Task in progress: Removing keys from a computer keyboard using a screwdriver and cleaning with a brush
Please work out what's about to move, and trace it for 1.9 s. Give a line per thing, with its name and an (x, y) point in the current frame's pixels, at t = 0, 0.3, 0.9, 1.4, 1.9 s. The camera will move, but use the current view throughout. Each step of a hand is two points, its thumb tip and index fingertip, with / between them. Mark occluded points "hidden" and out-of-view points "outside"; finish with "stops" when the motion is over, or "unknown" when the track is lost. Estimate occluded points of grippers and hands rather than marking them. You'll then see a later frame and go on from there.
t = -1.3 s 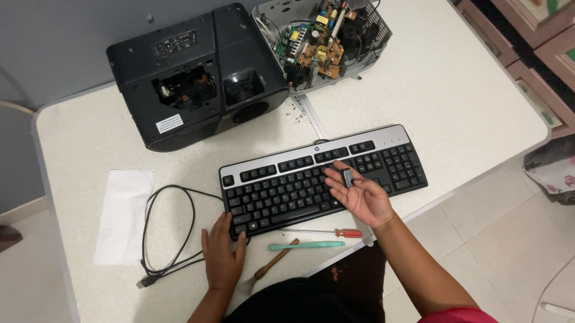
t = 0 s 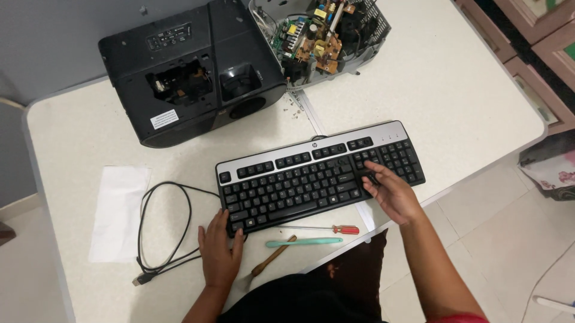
black keycap: (367, 173) (365, 160) (353, 156) (349, 158) (346, 159)
right hand: (378, 174)/(367, 164) (367, 165)/(363, 157) (354, 161)/(356, 156) (343, 163)/(343, 153) (347, 163)/(343, 155)

